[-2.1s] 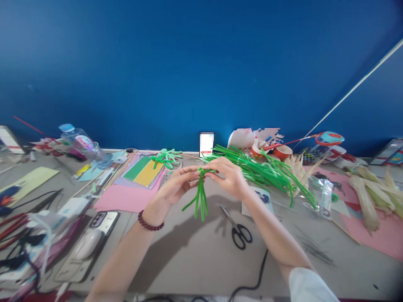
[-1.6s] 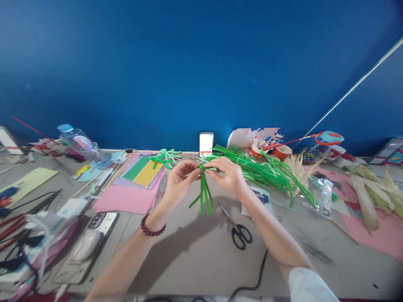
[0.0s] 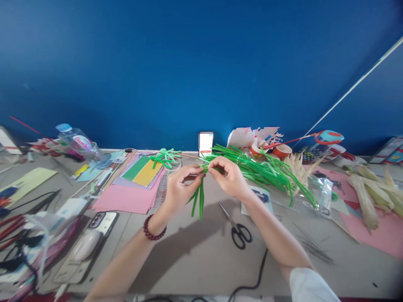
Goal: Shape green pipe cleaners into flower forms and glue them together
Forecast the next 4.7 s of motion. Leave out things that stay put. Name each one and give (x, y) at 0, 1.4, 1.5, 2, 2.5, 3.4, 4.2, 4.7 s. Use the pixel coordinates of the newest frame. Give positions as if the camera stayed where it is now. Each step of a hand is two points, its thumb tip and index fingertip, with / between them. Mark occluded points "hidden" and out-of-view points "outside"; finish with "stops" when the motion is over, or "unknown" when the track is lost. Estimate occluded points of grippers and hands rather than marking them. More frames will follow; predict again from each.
twisted green pipe cleaner bundle: (205, 169) (205, 171) (205, 171) (203, 171) (202, 171) (195, 169) (202, 171) (203, 171)
left hand: (204, 177)/(204, 172) (203, 174)/(199, 170) (203, 174)/(200, 170) (200, 172)/(196, 170) (200, 170)/(194, 165) (195, 166)/(190, 162) (199, 169)/(195, 170) (201, 171)/(199, 169)
right hand: (210, 169)/(210, 172) (210, 172)/(207, 167) (209, 172)/(207, 167) (207, 173)/(204, 165) (207, 174)/(204, 164) (231, 152)/(227, 154) (208, 171)/(206, 173) (209, 172)/(208, 174)

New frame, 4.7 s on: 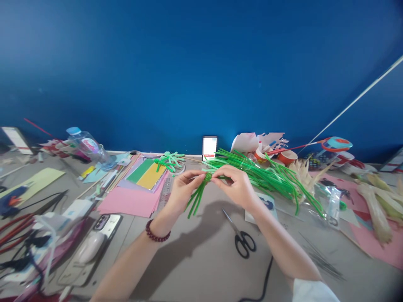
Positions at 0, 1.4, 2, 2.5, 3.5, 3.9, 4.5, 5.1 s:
right hand: (213, 178)/(212, 180) (217, 177)/(211, 178) (214, 177)/(215, 176) (212, 179)/(210, 174) (211, 181)/(210, 175) (211, 181)/(205, 171) stops

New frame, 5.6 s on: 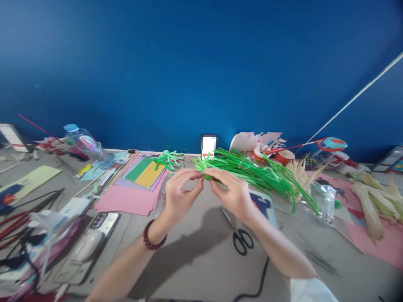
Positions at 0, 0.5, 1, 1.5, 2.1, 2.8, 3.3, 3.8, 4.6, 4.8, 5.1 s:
twisted green pipe cleaner bundle: (207, 174) (208, 178) (211, 176) (213, 176) (213, 174) (211, 176) (210, 175) (210, 176) (211, 176) (216, 170) (216, 171)
left hand: (200, 178)/(203, 179) (201, 179)/(203, 180) (199, 177)/(201, 178) (204, 184)/(212, 176) (205, 188)/(213, 180) (204, 182)/(208, 180) (204, 182)/(206, 185) (205, 182)/(209, 179) (204, 181)/(205, 183) (207, 182)/(206, 185) (200, 174)/(200, 180)
right hand: (214, 181)/(204, 172) (212, 182)/(205, 173) (213, 180)/(207, 173) (213, 179)/(207, 171) (215, 176)/(209, 169) (214, 180)/(206, 172) (216, 180)/(208, 172) (216, 181)/(207, 172) (216, 182)/(208, 173) (221, 175)/(213, 166) (219, 173)/(214, 166)

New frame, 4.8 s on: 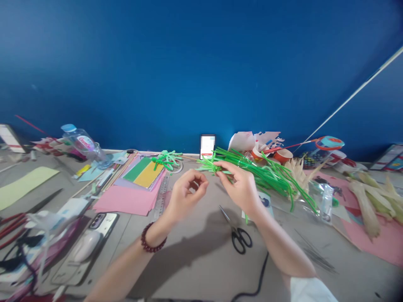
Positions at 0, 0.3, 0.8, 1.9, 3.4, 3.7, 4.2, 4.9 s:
twisted green pipe cleaner bundle: (215, 169) (214, 170) (215, 171) (209, 174) (205, 171) (204, 172) (206, 172) (206, 176)
left hand: (205, 181)/(205, 184) (199, 174)/(198, 179) (188, 165)/(181, 178) (206, 178)/(209, 168) (197, 170)/(202, 167) (199, 170)/(202, 167) (203, 173)/(204, 171) (186, 164)/(187, 175)
right hand: (220, 174)/(212, 166) (217, 172)/(212, 165) (219, 173)/(214, 166) (212, 179)/(210, 167) (216, 174)/(206, 174) (214, 175)/(206, 174) (207, 177)/(207, 171) (206, 180)/(204, 174)

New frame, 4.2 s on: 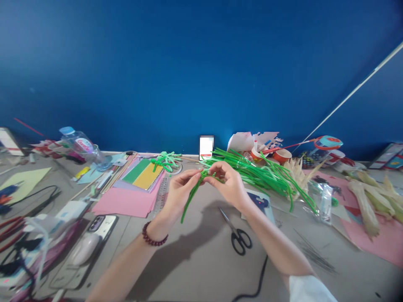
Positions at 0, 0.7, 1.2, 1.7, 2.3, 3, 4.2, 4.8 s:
twisted green pipe cleaner bundle: (205, 174) (204, 178) (207, 175) (207, 175) (207, 177) (202, 184) (206, 180) (208, 177)
left hand: (202, 175)/(203, 172) (184, 165)/(186, 176) (194, 173)/(194, 173) (190, 168)/(187, 182) (201, 176)/(201, 172) (201, 172)/(198, 174) (199, 176)/(199, 175) (202, 183)/(206, 179)
right hand: (205, 178)/(206, 172) (205, 182)/(202, 175) (208, 180)/(206, 174) (209, 178)/(206, 172) (208, 181)/(206, 175) (205, 188)/(200, 182) (209, 184)/(203, 176) (209, 180)/(206, 175)

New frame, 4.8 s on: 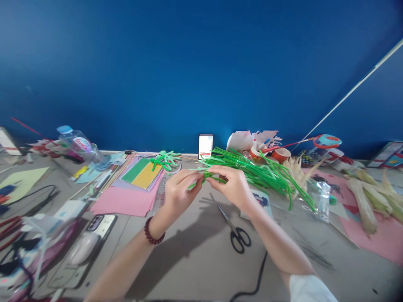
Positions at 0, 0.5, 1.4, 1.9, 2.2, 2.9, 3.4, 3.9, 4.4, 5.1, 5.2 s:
twisted green pipe cleaner bundle: (207, 175) (206, 176) (209, 174) (208, 176) (207, 176) (209, 181) (210, 185) (214, 180) (211, 180) stops
left hand: (200, 182)/(205, 178) (199, 181)/(204, 179) (199, 180)/(203, 177) (200, 182)/(205, 178) (200, 182)/(204, 180) (200, 183)/(204, 184) (202, 186)/(204, 190) (196, 178)/(201, 181) (208, 183)/(207, 183) stops
right hand: (208, 179)/(205, 173) (208, 179)/(205, 174) (212, 177)/(208, 174) (210, 179)/(206, 175) (210, 180)/(205, 176) (213, 184)/(205, 182) (215, 188)/(209, 188) (218, 184)/(211, 178) (214, 184)/(208, 179) stops

